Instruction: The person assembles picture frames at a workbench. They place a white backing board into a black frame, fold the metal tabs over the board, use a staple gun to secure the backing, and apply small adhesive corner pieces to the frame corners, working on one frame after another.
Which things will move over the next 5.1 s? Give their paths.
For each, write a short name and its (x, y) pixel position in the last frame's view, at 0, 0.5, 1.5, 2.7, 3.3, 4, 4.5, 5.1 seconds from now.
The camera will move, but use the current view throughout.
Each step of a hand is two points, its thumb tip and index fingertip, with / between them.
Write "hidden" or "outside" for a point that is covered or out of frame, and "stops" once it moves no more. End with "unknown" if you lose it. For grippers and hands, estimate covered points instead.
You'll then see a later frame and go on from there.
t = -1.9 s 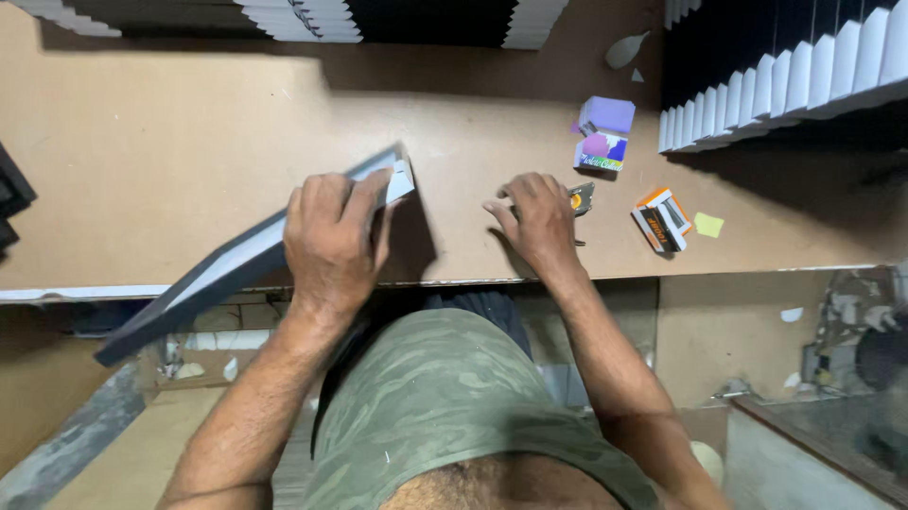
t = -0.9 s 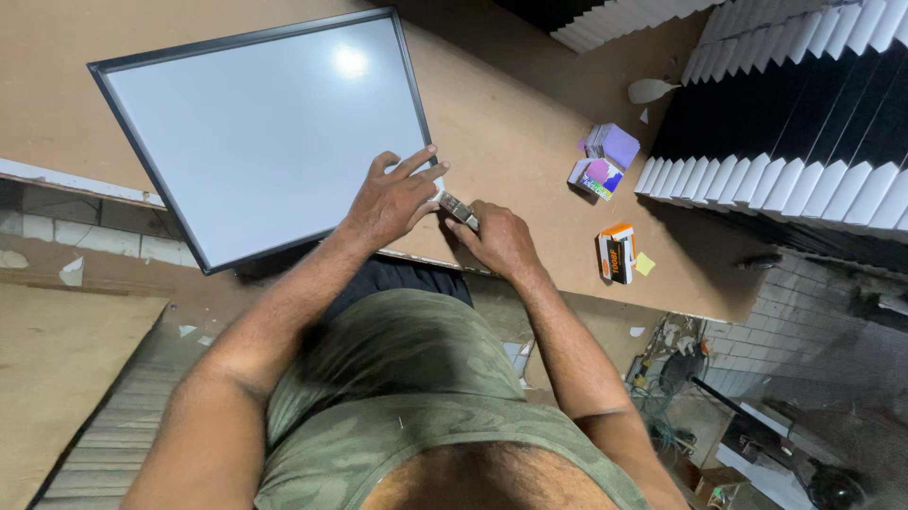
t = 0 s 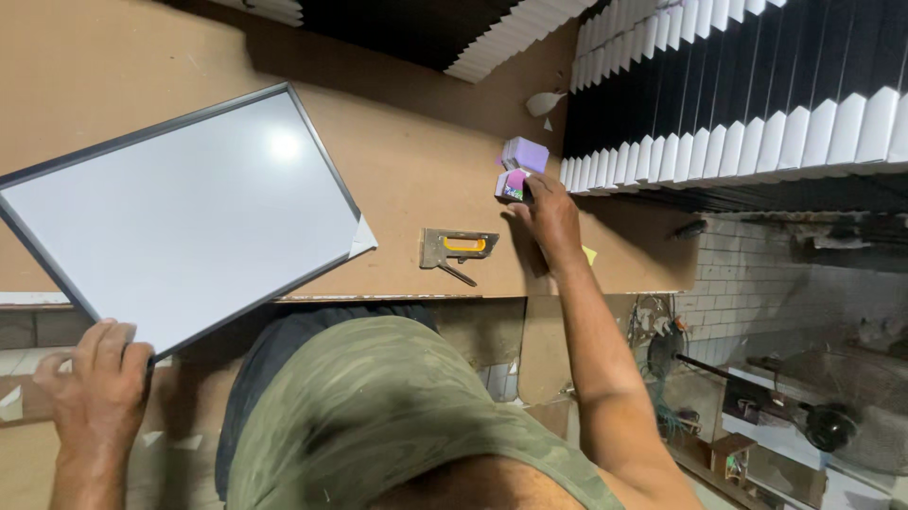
black picture frame with Arabic calligraphy: (182, 224) (248, 304) (73, 362) (250, 217) (242, 226) (243, 219) (426, 326) (321, 331)
metal staple gun with yellow grip: (457, 249) (457, 249) (457, 249) (455, 257) (424, 259) (498, 264) stops
white cardboard corner protector: (363, 238) (394, 214) hidden (251, 76) (255, 74) (260, 72) (397, 294) hidden
white cardboard corner protector: hidden hidden (333, 257) (396, 243) (392, 243) (404, 244) (556, 271) hidden
left hand: (139, 359)/(143, 350) (147, 407)/(131, 346) (329, 323)/(324, 303) (409, 252)/(401, 246) (405, 262)/(395, 250) (284, 370)/(284, 353) (364, 401)/(370, 360) (515, 286)/(487, 218)
right hand: (511, 203)/(530, 175) (543, 174)/(535, 168) (413, 276)/(425, 257) (458, 273)/(467, 254) (415, 266)/(432, 259) (530, 199)/(532, 181) (545, 188)/(541, 185) (563, 224)/(575, 194)

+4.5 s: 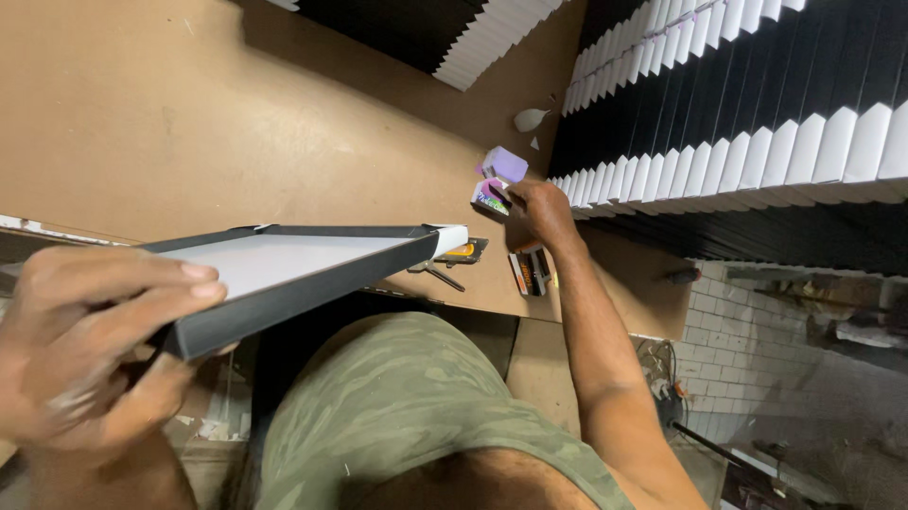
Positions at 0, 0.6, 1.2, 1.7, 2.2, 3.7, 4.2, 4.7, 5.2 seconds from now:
black picture frame with Arabic calligraphy: (291, 269) (133, 228) (112, 236) (205, 242) (226, 197) (227, 196) (274, 256) (293, 215) (278, 224)
white cardboard corner protector: (261, 227) hidden hidden hidden (133, 141) (75, 147) (54, 172) outside (1, 255)
white cardboard corner protector: (450, 238) hidden hidden hidden (373, 106) (327, 94) hidden hidden hidden
white cardboard corner protector: hidden (396, 172) (339, 169) (408, 252) (396, 204) (381, 233) (450, 191) (462, 221) hidden
white cardboard corner protector: hidden hidden hidden hidden hidden hidden hidden (521, 156) (376, 207)
left hand: (200, 333)/(206, 285) (378, 231)/(325, 131) (344, 220)/(327, 187) (382, 282)/(382, 208) (384, 234)/(383, 204) (153, 320)/(174, 307) (181, 295)/(135, 272) (348, 235)/(329, 158) (374, 230)/(316, 171)
right hand: (514, 199)/(510, 196) (459, 187)/(469, 152) (422, 196)/(430, 175) (393, 212)/(391, 238) (425, 271)/(438, 238) (495, 213)/(506, 186) (508, 207)/(499, 193) (540, 190)/(545, 180) (441, 220)/(448, 199)

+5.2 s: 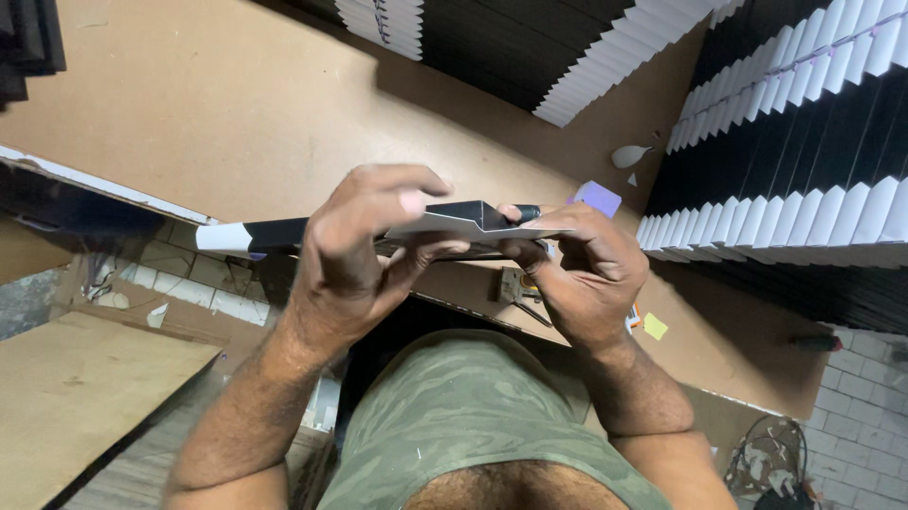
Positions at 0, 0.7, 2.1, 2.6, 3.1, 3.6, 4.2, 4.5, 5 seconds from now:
black picture frame with Arabic calligraphy: (390, 234) (309, 258) (336, 191) (335, 185) outside outside outside outside outside
metal staple gun with yellow grip: (519, 289) hidden (471, 261) (540, 270) (548, 273) stops
white cardboard corner protector: (223, 237) (243, 242) (325, 304) (285, 294) outside outside outside outside outside
white cardboard corner protector: hidden hidden (238, 134) (228, 120) (281, 99) outside outside outside outside
white cardboard corner protector: hidden hidden (369, 85) (357, 75) outside hidden hidden hidden outside
white cardboard corner protector: (468, 228) (485, 284) (443, 244) (433, 245) hidden hidden hidden hidden hidden
left hand: (464, 247)/(424, 194) (479, 307)/(491, 249) (454, 256)/(449, 245) (349, 282)/(350, 271) outside outside outside outside outside
right hand: (526, 246)/(534, 227) (465, 248)/(467, 276) (446, 264)/(470, 264) (509, 273)/(532, 265) (385, 199)/(402, 178) (278, 164)/(340, 93) (283, 154)/(348, 94) (280, 153)/(348, 93) (274, 151)/(340, 88)

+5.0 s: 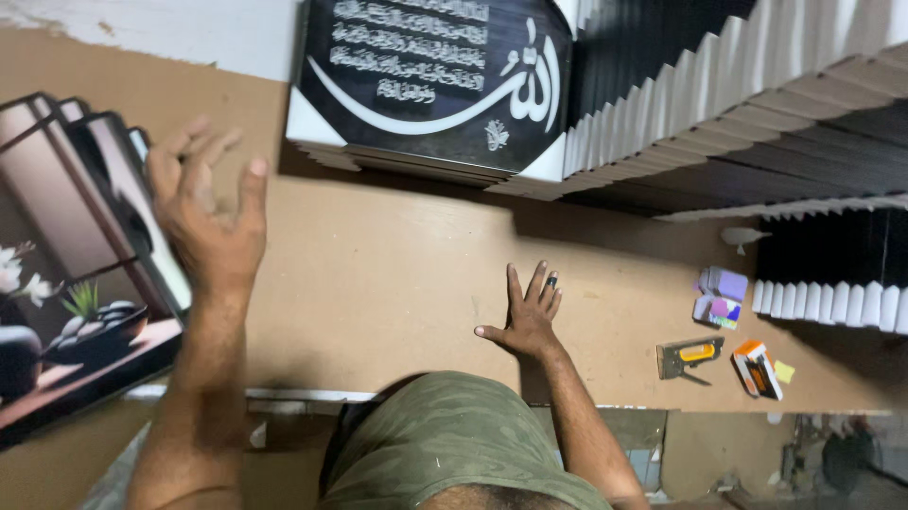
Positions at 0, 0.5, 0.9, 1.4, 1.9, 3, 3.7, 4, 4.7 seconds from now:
black picture frame with orchid print: (64, 269) outside (253, 327) (552, 409) (558, 393) (614, 410) (593, 391) (605, 397) (594, 431)
white cardboard corner protector: hidden hidden hidden hidden hidden (735, 342) (661, 346) (680, 362) (692, 379)
left hand: (262, 163)/(238, 143) (191, 341)/(155, 332) (405, 376)/(373, 353) outside (617, 356)/(591, 335) (710, 399)/(716, 369) (666, 369)/(692, 364) (684, 375)/(694, 374) (686, 393)/(689, 378)
right hand: (469, 334)/(510, 259) (439, 307)/(461, 256) (360, 315)/(354, 313) (629, 407)/(633, 384) (721, 388)/(735, 354) (743, 371)/(742, 362) (653, 360)/(658, 351) (670, 370)/(677, 350) (668, 343)/(677, 341)

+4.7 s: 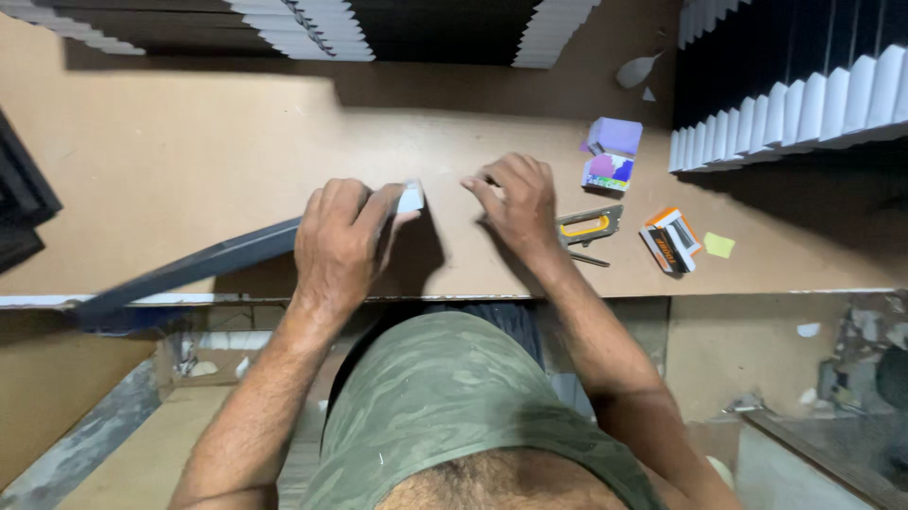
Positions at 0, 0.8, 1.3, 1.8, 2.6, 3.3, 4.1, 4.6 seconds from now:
black picture frame with orchid print: (241, 255) (283, 228) (281, 231) (289, 226) (283, 298) (84, 328) (92, 346) (183, 271)
metal staple gun with yellow grip: (586, 228) (471, 237) (452, 234) (495, 242) (505, 254) (505, 254) hidden hidden
white cardboard corner protector: (410, 198) (426, 222) (420, 220) (429, 223) (413, 228) hidden hidden hidden
white cardboard corner protector: hidden hidden hidden hidden hidden (301, 241) (295, 306) (119, 264)
left hand: (411, 220)/(398, 195) (435, 238)/(425, 225) (431, 236)/(422, 226) (345, 306)/(316, 300) (208, 352)/(184, 318) (291, 296)/(191, 215) (285, 339)/(227, 319) (138, 265)/(61, 229)
right hand: (469, 187)/(484, 185) (463, 252)/(489, 247) (436, 244)/(459, 238) (483, 254)/(511, 237) (603, 177)/(620, 169) (387, 224)/(381, 211) (314, 287)/(318, 271) (400, 199)/(412, 196)

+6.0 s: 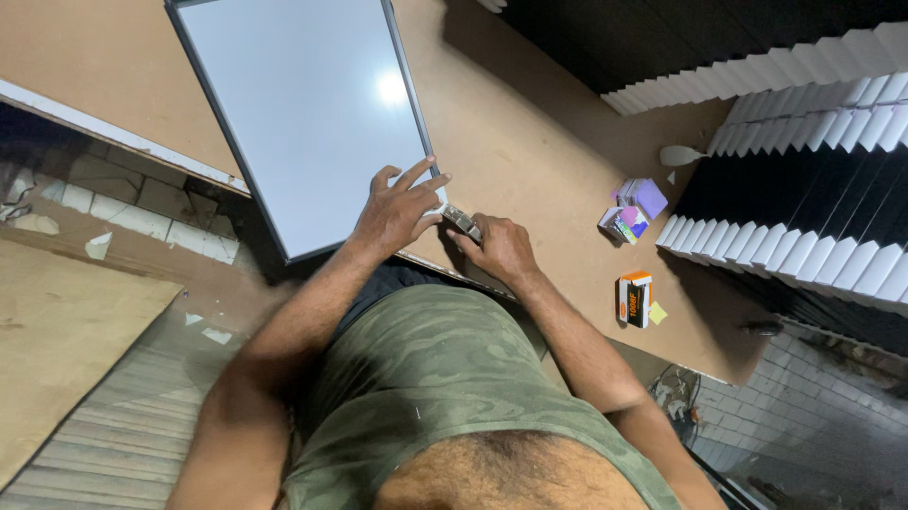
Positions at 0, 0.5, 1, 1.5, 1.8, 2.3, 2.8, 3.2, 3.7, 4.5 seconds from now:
black picture frame with orchid print: (305, 113) (304, 106) (333, 158) (400, 200) (346, 181) (342, 189) (405, 216) (509, 127) (390, 123) (337, 128)
metal staple gun with yellow grip: (464, 225) (518, 246) (535, 258) (535, 258) (535, 258) (535, 258) (535, 258) (540, 272) (514, 259) (487, 227)
white cardboard corner protector: hidden outside (387, 14) hidden hidden hidden hidden hidden hidden (215, 45)
white cardboard corner protector: (438, 201) (439, 203) (504, 191) (645, 238) hidden hidden hidden (538, 123) (497, 55) (457, 46)
white cardboard corner protector: hidden hidden hidden (702, 163) (577, 197) (557, 181) (556, 271) (521, 227) (501, 202) (470, 200)
left hand: (446, 220)/(440, 206) (353, 256)/(337, 227) (270, 298)/(277, 276) (506, 230)/(538, 177) (564, 253)/(576, 150) (556, 256)/(575, 209) (534, 283)/(592, 224) (530, 220)/(540, 201) (504, 222)/(498, 211) (476, 218)/(474, 203)
right hand: (449, 234)/(471, 234) (513, 247)/(537, 238) (630, 235)/(646, 217) (735, 214)/(729, 206) (634, 220)/(673, 198) (610, 226)/(636, 209) (545, 229)/(519, 248) (545, 261)/(571, 240) (517, 278)/(527, 267) (465, 230)/(495, 240)

